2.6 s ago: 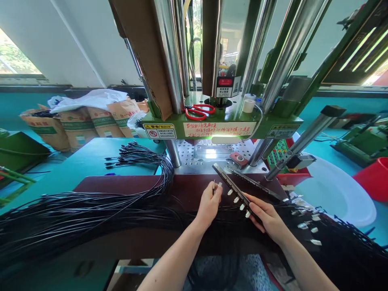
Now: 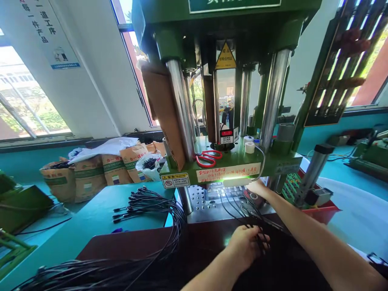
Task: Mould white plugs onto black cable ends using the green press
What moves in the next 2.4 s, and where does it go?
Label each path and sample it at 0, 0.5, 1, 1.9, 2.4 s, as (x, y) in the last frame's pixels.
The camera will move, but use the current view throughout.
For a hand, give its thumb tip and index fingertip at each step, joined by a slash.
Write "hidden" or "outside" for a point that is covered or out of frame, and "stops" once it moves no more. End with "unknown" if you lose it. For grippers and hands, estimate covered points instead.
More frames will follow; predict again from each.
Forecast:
small bunch of black cables with connectors: (246, 217) (239, 207) (236, 208) (233, 217) (236, 218)
left hand: (260, 227)/(259, 230) (235, 198)/(238, 201) (218, 189)/(214, 188) (221, 193)/(220, 191) (227, 192)/(227, 192)

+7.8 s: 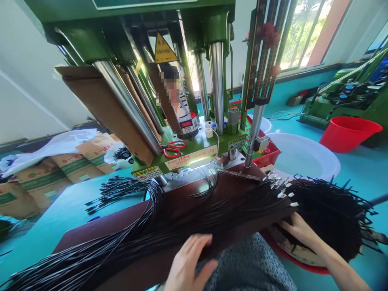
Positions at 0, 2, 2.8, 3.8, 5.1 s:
long metal cable-holder bar: (239, 174) (239, 174) hidden (234, 173) (246, 188)
small bunch of black cables with connectors: hidden (266, 217) (251, 154) (248, 221) (248, 227)
left hand: (211, 260)/(209, 238) (268, 237)/(267, 226) (256, 158)/(252, 166) (253, 207)/(252, 212) (260, 211)/(258, 210)
right hand: (277, 217)/(276, 209) (259, 219)/(246, 226) (278, 157)/(276, 166) (247, 180)/(239, 178) (262, 201)/(251, 194)

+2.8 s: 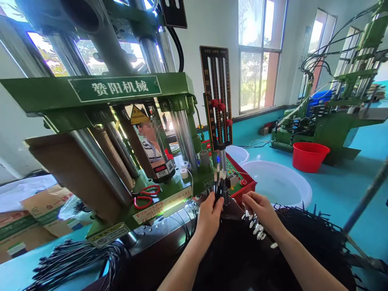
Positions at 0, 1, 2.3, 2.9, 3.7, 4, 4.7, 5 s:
long metal cable-holder bar: hidden (212, 214) (224, 231) (223, 236) (224, 234) (230, 231) (222, 236) (228, 230)
small bunch of black cables with connectors: (218, 194) (224, 280) (227, 289) (227, 290) (224, 282) (217, 273) (217, 276) (215, 267)
left hand: (223, 197)/(221, 206) (227, 258)/(229, 265) (237, 262)/(237, 260) (234, 263)/(235, 272) (231, 254)/(230, 265) (217, 243)/(217, 251) (221, 245)/(221, 261) (208, 237)/(210, 246)
right hand: (242, 194)/(243, 202) (223, 221)/(216, 219) (237, 246)/(229, 239) (234, 254)/(226, 239) (235, 253)/(228, 240) (239, 246)/(232, 236) (234, 257)/(227, 242) (239, 249)/(233, 235)

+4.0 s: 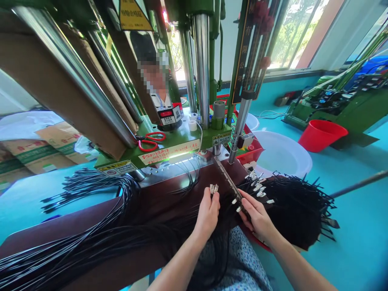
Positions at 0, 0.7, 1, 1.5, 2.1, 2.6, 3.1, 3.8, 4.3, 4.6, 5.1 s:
long metal cable-holder bar: (232, 185) (223, 187) (229, 184) (224, 188) (221, 188) (220, 189) (217, 193) (217, 190) (214, 194) (214, 195) (216, 191)
left hand: (222, 192)/(219, 197) (225, 194)/(222, 205) (214, 186)/(214, 193) (219, 188)/(217, 198) (205, 183)/(205, 191) (208, 185)/(208, 194) (208, 188)/(209, 194) (206, 186)/(203, 198) (205, 187)/(201, 201) (204, 190)/(201, 199) (208, 195)/(208, 203)
right hand: (242, 198)/(235, 189) (235, 204)/(228, 193) (241, 200)/(235, 189) (238, 202)/(231, 191) (237, 204)/(231, 193) (236, 204)/(230, 194) (232, 208)/(226, 195) (234, 203)/(227, 194) (233, 208)/(224, 197) (233, 205)/(225, 196) (234, 206)/(227, 195)

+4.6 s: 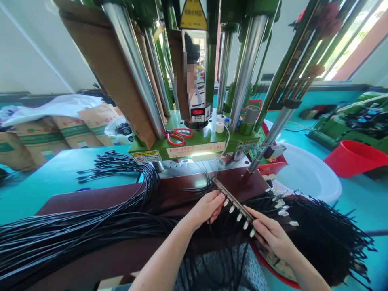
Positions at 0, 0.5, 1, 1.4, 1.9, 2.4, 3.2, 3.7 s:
long metal cable-holder bar: (235, 203) (236, 199) (240, 196) (246, 194) stops
small bunch of black cables with connectors: (205, 181) (205, 181) (205, 181) (205, 181) (210, 173) (210, 172) (207, 172) (207, 172)
small bunch of black cables with connectors: (228, 226) (228, 223) (229, 218) (235, 212) (233, 207) (233, 207) (233, 207) hidden
left hand: (225, 195)/(220, 204) (228, 202)/(226, 210) (226, 192)/(225, 193) (199, 174)/(196, 170) (209, 160)/(213, 158) stops
right hand: (253, 219)/(242, 206) (254, 219)/(244, 205) (253, 212)/(246, 203) (260, 206)/(260, 209) (249, 183)/(243, 184) (249, 183)/(242, 184) (211, 145)/(209, 142) unknown

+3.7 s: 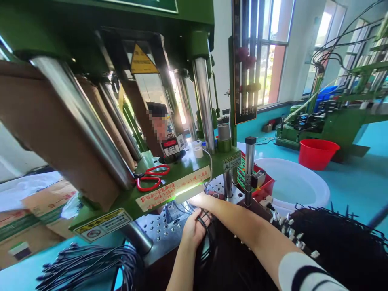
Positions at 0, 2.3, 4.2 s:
left hand: (202, 209)/(203, 203) (201, 202)/(208, 201) outside

